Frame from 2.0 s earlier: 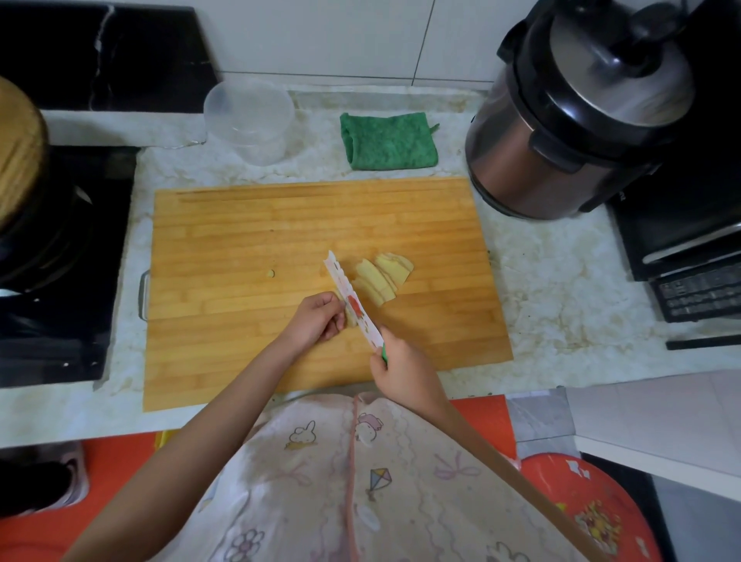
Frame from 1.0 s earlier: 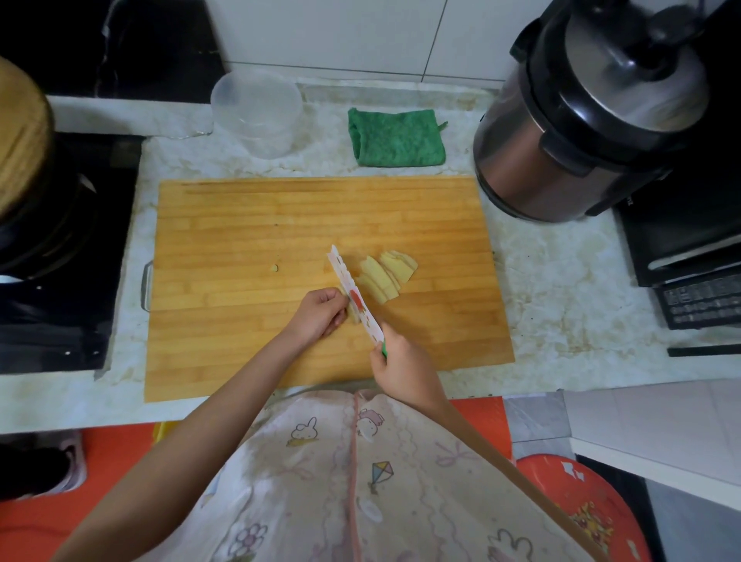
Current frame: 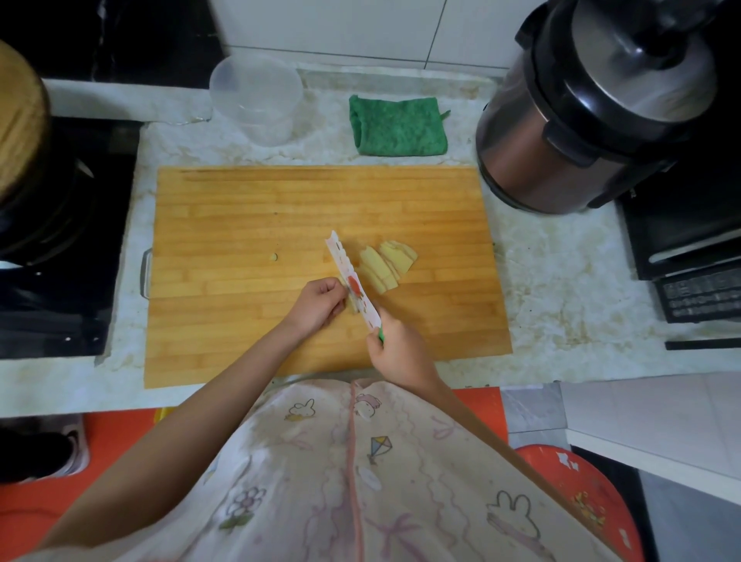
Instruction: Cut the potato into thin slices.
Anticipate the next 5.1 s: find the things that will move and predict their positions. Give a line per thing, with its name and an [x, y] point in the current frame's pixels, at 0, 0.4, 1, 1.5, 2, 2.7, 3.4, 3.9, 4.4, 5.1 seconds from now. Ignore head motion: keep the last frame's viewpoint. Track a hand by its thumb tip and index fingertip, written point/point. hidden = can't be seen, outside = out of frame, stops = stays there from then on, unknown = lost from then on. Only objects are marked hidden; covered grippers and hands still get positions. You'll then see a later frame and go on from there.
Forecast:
white floral knife with green handle: [362, 297] [360, 296] [360, 293] [353, 289] [351, 296] [385, 287] [392, 273] [394, 254] [397, 255] [402, 251]
pale yellow potato piece: [353, 300] [354, 303] [341, 292] [341, 292] [341, 292] [334, 304] [352, 292] [372, 280] [388, 290] [380, 301]
left hand: [342, 288]/[334, 304] [343, 289]/[334, 304] [326, 260]/[317, 236] [318, 244]/[323, 252] [312, 242]/[325, 251] [343, 317]/[340, 302] [343, 280]/[353, 270] [356, 285]/[366, 264] [360, 285]/[354, 272] [341, 281]/[343, 268]
right hand: [376, 329]/[369, 307] [374, 328]/[371, 304] [372, 325]/[369, 296] [369, 322]/[366, 291] [367, 329]/[362, 303] [393, 319]/[392, 330] [377, 306]/[396, 258] [349, 300]/[361, 272] [372, 292]/[372, 297] [369, 292]/[374, 294]

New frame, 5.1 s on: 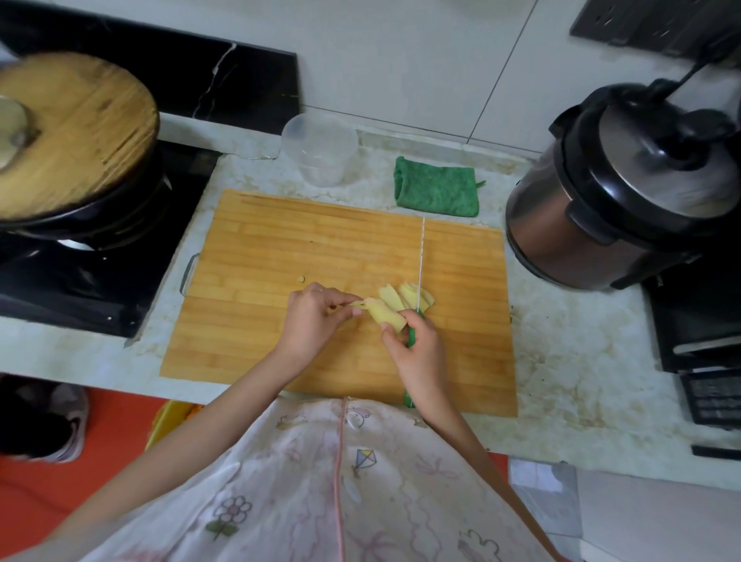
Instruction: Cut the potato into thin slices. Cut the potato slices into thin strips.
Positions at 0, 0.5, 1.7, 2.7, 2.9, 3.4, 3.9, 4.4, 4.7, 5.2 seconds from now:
white floral knife with green handle: [418, 292] [428, 290] [434, 278] [472, 313] [466, 310] [468, 311] [446, 314] [319, 343] [362, 338] [398, 336]
pale yellow potato piece: [384, 313] [387, 311] [383, 314] [397, 315] [400, 316] [404, 316] [354, 303] [257, 300] [264, 300] [282, 300]
left hand: [358, 309]/[362, 298] [353, 302]/[357, 298] [384, 326]/[375, 298] [382, 326]/[404, 298] [382, 323]/[399, 308] [391, 322]/[400, 313] [341, 300]/[340, 299] [254, 296]/[256, 303] [263, 296]/[266, 297] [279, 297]/[282, 295]
right hand: [382, 325]/[386, 328] [390, 320]/[397, 333] [400, 309]/[402, 304] [441, 337]/[440, 318] [437, 338]/[437, 318] [439, 340]/[439, 318] [429, 341]/[454, 301] [337, 358]/[328, 332] [373, 353]/[369, 327] [401, 357]/[403, 329]

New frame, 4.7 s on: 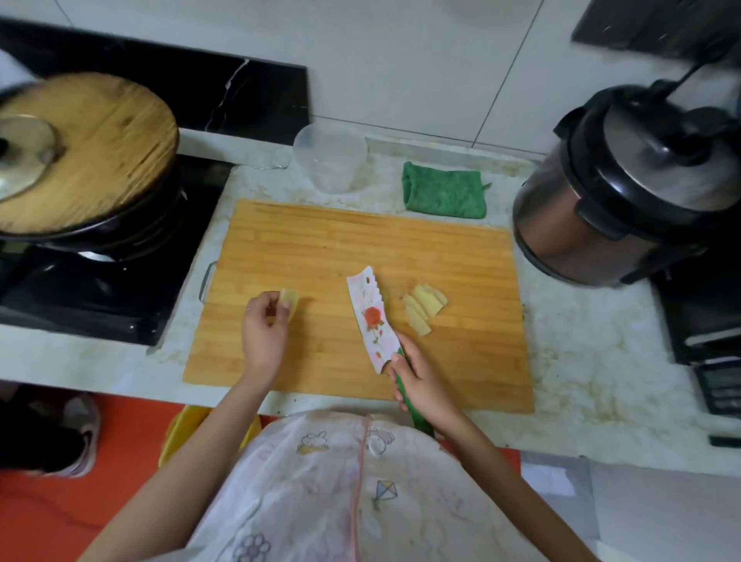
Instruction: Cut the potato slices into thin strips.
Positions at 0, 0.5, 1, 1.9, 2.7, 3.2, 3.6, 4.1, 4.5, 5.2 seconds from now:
white floral knife with green handle: [381, 338] [417, 335] [343, 313] [388, 300] [401, 293] [393, 295] [413, 258] [431, 231] [450, 226] [442, 224]
pale yellow potato piece: [288, 302] [305, 302] [292, 306] [336, 327] [337, 325] [344, 299] [368, 292] [382, 259] [395, 262] [377, 272]
left hand: [284, 299]/[286, 301] [299, 300]/[301, 298] [288, 306]/[290, 304] [306, 277]/[312, 275] [339, 335]/[344, 311] [339, 304]/[347, 294] [360, 301]/[370, 291] [379, 277]/[375, 255] [380, 270]/[381, 247] [378, 286]/[375, 276]
right hand: [393, 353]/[388, 328] [420, 355]/[421, 328] [342, 334]/[345, 304] [387, 322]/[390, 288] [406, 314]/[408, 286] [391, 321]/[390, 285] [372, 298]/[376, 279] [394, 273]/[400, 262] [415, 258]/[406, 235] [394, 273]/[392, 256]

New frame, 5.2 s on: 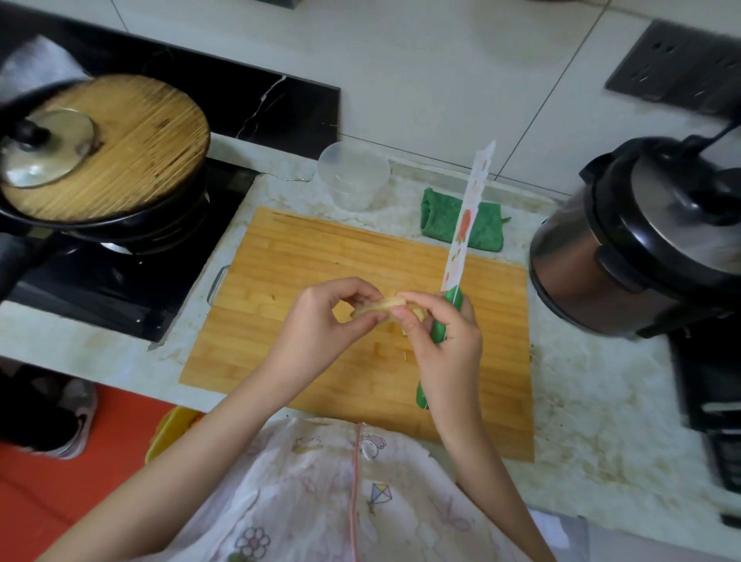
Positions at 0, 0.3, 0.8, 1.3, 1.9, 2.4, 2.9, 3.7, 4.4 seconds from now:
white floral knife with green handle: [455, 261] [426, 283] [413, 321] [403, 346] [364, 355] [355, 357] [355, 355] [351, 355] [349, 352]
pale yellow potato piece: [382, 306] [343, 323] [341, 344] [345, 345] [349, 340] hidden hidden [352, 322] [351, 325]
left hand: [384, 314]/[381, 304] [343, 323]/[330, 323] [347, 345]/[328, 356] [337, 345]/[338, 344] [339, 344]/[350, 337] [340, 341]/[340, 338] stops
right hand: [400, 304]/[401, 286] [405, 322]/[419, 274] [404, 347]/[421, 303] [404, 366]/[412, 374] [375, 391]/[374, 362] [362, 400]/[365, 369] [365, 407]/[365, 372] [360, 428]/[362, 374] [360, 421]/[358, 372]

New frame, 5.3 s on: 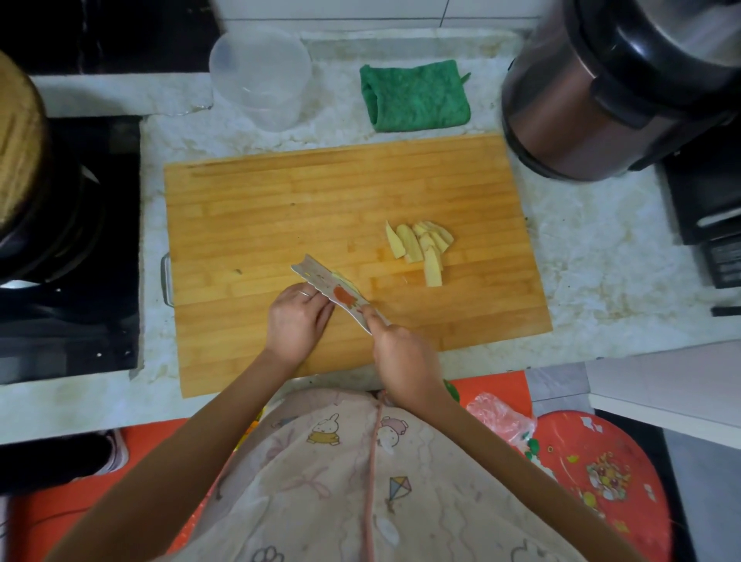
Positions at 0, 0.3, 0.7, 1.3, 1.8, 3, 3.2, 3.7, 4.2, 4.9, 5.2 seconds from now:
white floral knife with green handle: [348, 304] [349, 302] [348, 302] [343, 297] [344, 301] [343, 300] [339, 295] [341, 299] [342, 303] [341, 305] [334, 298]
right hand: [393, 346]/[368, 303] [389, 332]/[366, 288] [389, 335]/[364, 290] [383, 368]/[362, 317] [387, 362]/[366, 314] [380, 330]/[357, 292] [382, 347]/[362, 301] [377, 331]/[355, 290] [379, 335]/[357, 294] [378, 340]/[356, 298] [373, 333]/[350, 288]

